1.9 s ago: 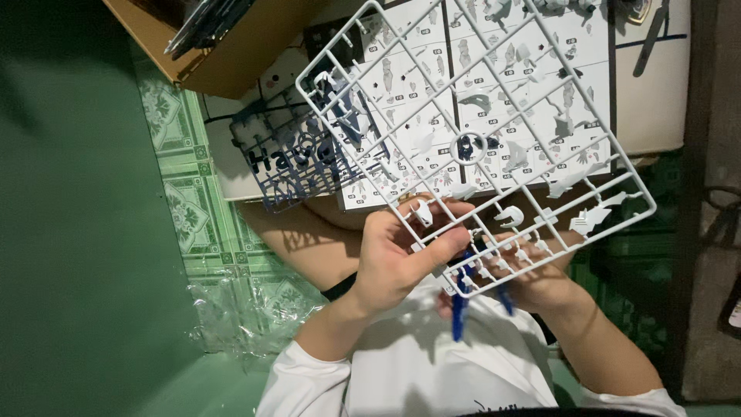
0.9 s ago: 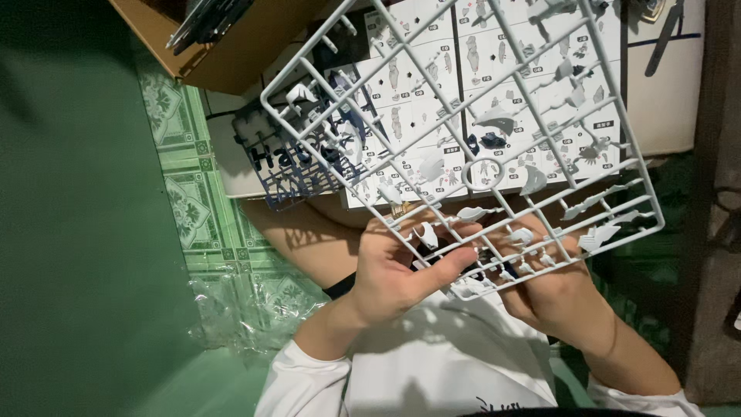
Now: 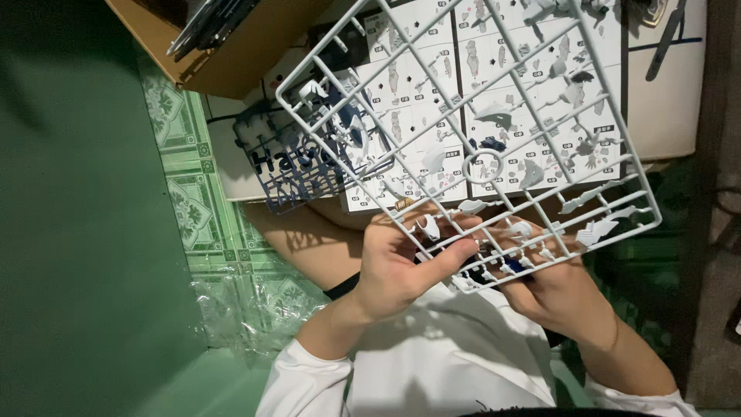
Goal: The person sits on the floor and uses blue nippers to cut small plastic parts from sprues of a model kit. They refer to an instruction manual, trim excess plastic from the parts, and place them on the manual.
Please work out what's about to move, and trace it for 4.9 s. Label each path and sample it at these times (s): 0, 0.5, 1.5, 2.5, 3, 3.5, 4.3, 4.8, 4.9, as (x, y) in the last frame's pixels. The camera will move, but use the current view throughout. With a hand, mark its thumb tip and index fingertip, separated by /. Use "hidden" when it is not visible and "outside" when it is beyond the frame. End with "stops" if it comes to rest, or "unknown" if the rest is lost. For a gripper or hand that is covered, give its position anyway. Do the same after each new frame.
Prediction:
large white sprue: (472, 139) (469, 138) (425, 131) (228, 0) outside outside stops
blue-handled nippers: (498, 262) (498, 258) (565, 172) (525, 169) (655, 197) (661, 189) (541, 248) (550, 310) (548, 309)
tiny white plastic part: hidden hidden hidden hidden hidden hidden (494, 232) (496, 273) (496, 277)
left hand: (473, 248)/(467, 228) (468, 239)/(466, 219) (404, 209)/(411, 198) (174, 172)/(204, 179) outside (44, 82)/(35, 87) (490, 229)/(492, 168) (508, 283)/(500, 262) (504, 291)/(494, 272)
right hand: (489, 261)/(487, 249) (498, 257)/(481, 233) (532, 183)/(521, 162) (490, 186)/(481, 133) (618, 196)/(609, 166) (632, 193)/(633, 150) (492, 237)/(497, 231) (500, 283)/(498, 274) (504, 282)/(496, 274)

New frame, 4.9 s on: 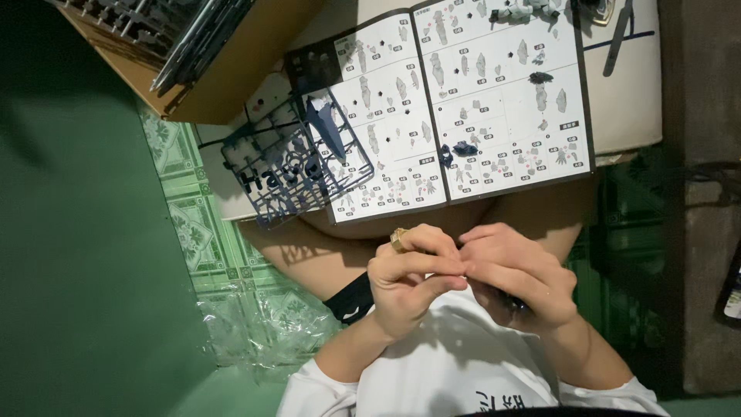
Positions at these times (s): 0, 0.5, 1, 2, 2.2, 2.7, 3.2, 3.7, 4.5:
blue-handled nippers: (512, 301) (503, 279) (527, 272) (513, 293) (514, 295) (516, 289) (522, 274) (513, 288) (508, 287)
tiny white plastic part: (463, 275) (455, 287) (457, 285) (468, 288) (469, 290) (463, 286) (455, 267) (467, 287) (465, 286)
left hand: (471, 287)/(461, 270) (469, 295)/(459, 282) (461, 292)/(455, 277) (466, 294)/(468, 278) (466, 295)/(467, 279) (457, 282)/(464, 279) (453, 269)/(459, 258) (466, 292)/(463, 276) (463, 291)/(463, 284)
right hand: (472, 279)/(462, 272) (488, 284)/(468, 267) (511, 274)/(512, 236) (514, 313)/(508, 248) (511, 311)/(509, 251) (508, 293)/(509, 242) (519, 273)/(507, 221) (510, 308)/(503, 238) (503, 303)/(500, 240)

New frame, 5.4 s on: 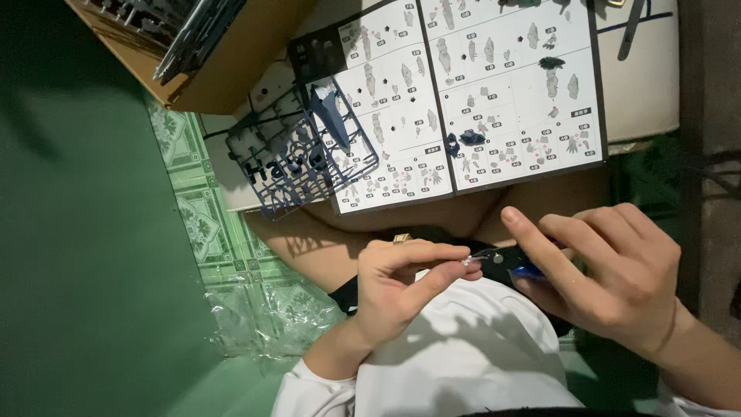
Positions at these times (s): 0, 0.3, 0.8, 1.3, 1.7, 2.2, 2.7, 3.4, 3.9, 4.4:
blue-handled nippers: (516, 265) (515, 267) (514, 269) (516, 270) (519, 272) (532, 287) (536, 298) (550, 299) (564, 294) (558, 298)
tiny white plastic part: (467, 261) (468, 264) (468, 270) (470, 272) (471, 271) (477, 283) (483, 291) (497, 292) (499, 285) (503, 288)
left hand: (465, 268)/(469, 257) (463, 269)/(468, 263) (467, 269)/(466, 263) (467, 271)/(469, 263) (468, 272)/(471, 264) (474, 279)/(480, 276) (479, 290)/(484, 284) (492, 290)/(497, 288) (493, 285)/(498, 282) (498, 286)/(503, 280)
right hand: (513, 280)/(509, 213) (507, 278)/(507, 218) (510, 281)/(506, 221) (517, 288)/(506, 220) (516, 289)/(507, 221) (530, 302)/(519, 235) (531, 309)/(522, 245) (544, 308)/(534, 249) (546, 298)/(541, 240) (549, 307)/(539, 245)

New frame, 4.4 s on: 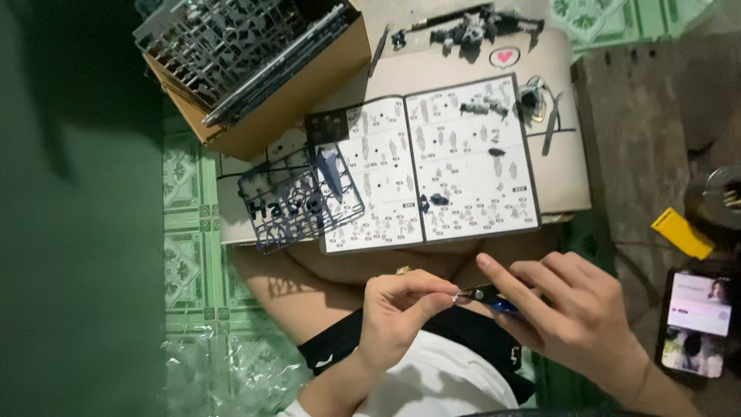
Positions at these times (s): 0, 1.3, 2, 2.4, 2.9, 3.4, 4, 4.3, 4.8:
blue-handled nippers: (493, 300) (494, 301) (492, 308) (488, 321) (484, 328) (484, 327) (508, 316) (510, 311) (512, 307)
tiny white plastic part: (455, 298) (457, 299) (450, 300) (444, 316) (443, 325) (443, 323) (448, 309) (466, 310) (471, 318)
left hand: (451, 295)/(455, 291) (451, 298)/(457, 292) (442, 297)/(448, 294) (443, 311)/(447, 311) (444, 320)/(446, 313) (445, 319)/(447, 316) (445, 309)/(447, 307) (460, 319)/(468, 305) (462, 322)/(475, 310)
right hand: (488, 309)/(479, 258) (488, 310)/(478, 257) (485, 316)/(474, 265) (485, 332)/(466, 280) (485, 341)/(465, 287) (481, 339)/(466, 289) (492, 321)/(477, 279) (481, 308)/(475, 306) (478, 312)/(482, 315)

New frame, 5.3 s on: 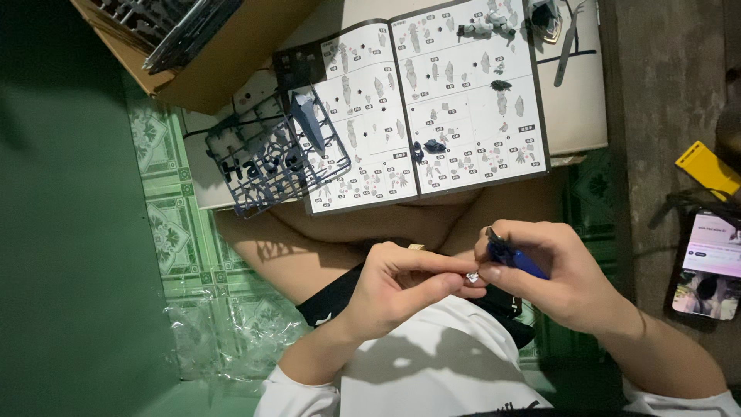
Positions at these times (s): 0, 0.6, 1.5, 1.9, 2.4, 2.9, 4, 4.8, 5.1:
blue-handled nippers: (513, 256) (502, 238) (502, 236) (518, 270) (523, 205) (506, 167) (533, 133) (526, 205) (519, 233)
tiny white plastic part: (472, 277) (468, 264) (457, 255) (460, 268) (423, 208) hidden hidden (434, 116) (434, 116)
tiny white plastic part: (500, 68) (500, 68) (500, 68) (500, 68) hidden hidden hidden (482, 183) (472, 217)
left hand: (457, 284)/(475, 262) (457, 273)/(475, 254) (458, 265)/(459, 256) (460, 272)/(462, 270) (422, 217)/(420, 212) (425, 134)/(430, 130) (489, 76)/(497, 69) (476, 196)/(473, 184) (469, 225)/(470, 211)
right hand: (481, 265)/(489, 273) (473, 254)/(483, 266) (473, 247)/(465, 254) (476, 272)/(470, 268) (491, 210)/(486, 199) (484, 180)/(478, 155) (513, 140)/(507, 142) (514, 199)/(512, 154) (509, 250)/(514, 181)

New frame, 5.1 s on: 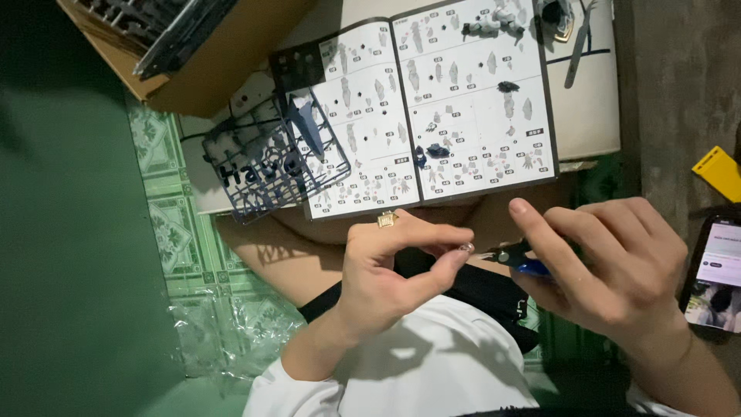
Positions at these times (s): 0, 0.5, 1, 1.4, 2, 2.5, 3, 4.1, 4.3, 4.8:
blue-handled nippers: (518, 259) (517, 269) (513, 274) (514, 280) (514, 285) (541, 285) (541, 295) (538, 266) (523, 291) (512, 298)
tiny white plastic part: (467, 248) (463, 267) (464, 275) (467, 276) (468, 281) (474, 277) (490, 288) (492, 283) (488, 289) (475, 306)
left hand: (465, 251)/(466, 237) (466, 280)/(463, 256) (467, 290)/(469, 266) (464, 288)/(463, 270) (464, 287)/(460, 279) (468, 280)/(465, 267) (474, 284)/(484, 276) (484, 288)/(492, 262) (472, 281)/(481, 266) (463, 299)/(469, 290)
right hand: (507, 277)/(513, 205) (509, 284)/(506, 211) (509, 284)/(500, 217) (507, 293)/(498, 224) (506, 295)/(498, 225) (506, 281)/(496, 262) (496, 290)/(495, 282) (499, 276)/(487, 275) (491, 297)/(483, 266) (502, 310)/(494, 241)

